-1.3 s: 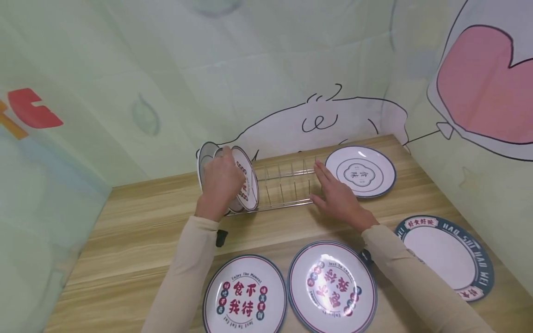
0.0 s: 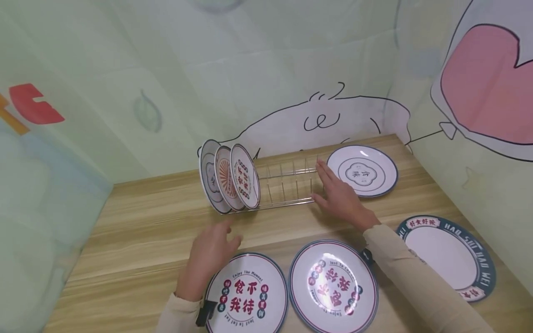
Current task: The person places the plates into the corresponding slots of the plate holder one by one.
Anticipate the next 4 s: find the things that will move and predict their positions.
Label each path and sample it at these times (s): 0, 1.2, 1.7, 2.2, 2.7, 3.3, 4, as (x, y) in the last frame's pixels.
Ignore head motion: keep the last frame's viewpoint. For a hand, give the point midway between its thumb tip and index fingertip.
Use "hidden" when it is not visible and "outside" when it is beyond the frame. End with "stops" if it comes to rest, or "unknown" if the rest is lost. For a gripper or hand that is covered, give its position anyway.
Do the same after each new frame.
white plate with red characters and striped rim: (247, 296) (247, 296) (245, 295) (240, 290) (236, 284) (240, 253) (250, 220)
left hand: (228, 229) (232, 267) (229, 268) (221, 262) (218, 253) (220, 220) (230, 197)

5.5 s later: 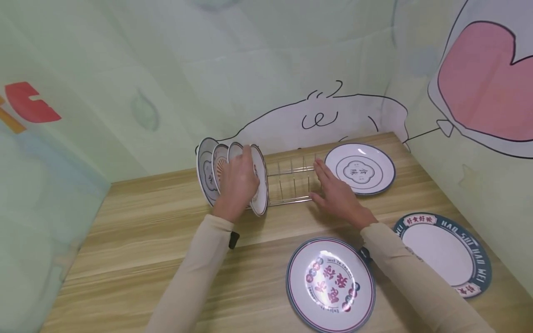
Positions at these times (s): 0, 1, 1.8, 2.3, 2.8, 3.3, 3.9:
left hand: (239, 162) (240, 155) (237, 150) (221, 143) (223, 153) stops

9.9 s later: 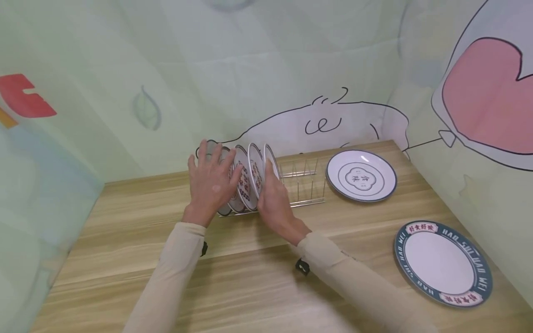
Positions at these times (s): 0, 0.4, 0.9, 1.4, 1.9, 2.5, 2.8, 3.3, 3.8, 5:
plate with wide teal lettered rim: (442, 263) (442, 263) (442, 263) (442, 263) (442, 263) (442, 263) (442, 263) (442, 263) (434, 257) (423, 236)
right hand: (256, 171) (255, 168) (255, 167) (254, 166) (276, 175) (328, 199) (356, 208) (394, 234) (381, 234) (378, 221)

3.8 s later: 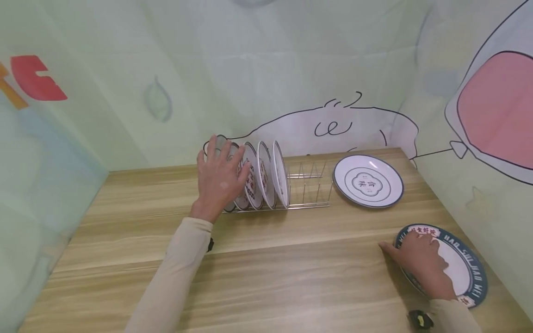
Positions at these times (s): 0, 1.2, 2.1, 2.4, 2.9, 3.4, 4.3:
plate with wide teal lettered rim: (441, 266) (432, 245) (374, 221) (343, 216) (310, 194) (301, 183) (296, 173)
right hand: (386, 240) (384, 227) (361, 211) (332, 206) (299, 191) (292, 181) (283, 171)

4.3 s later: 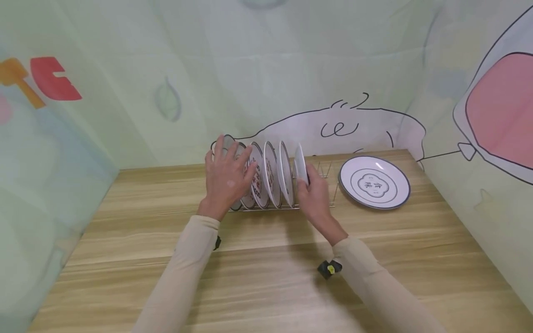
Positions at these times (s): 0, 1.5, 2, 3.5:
right hand: (289, 171) (286, 167) (303, 177) (341, 194)

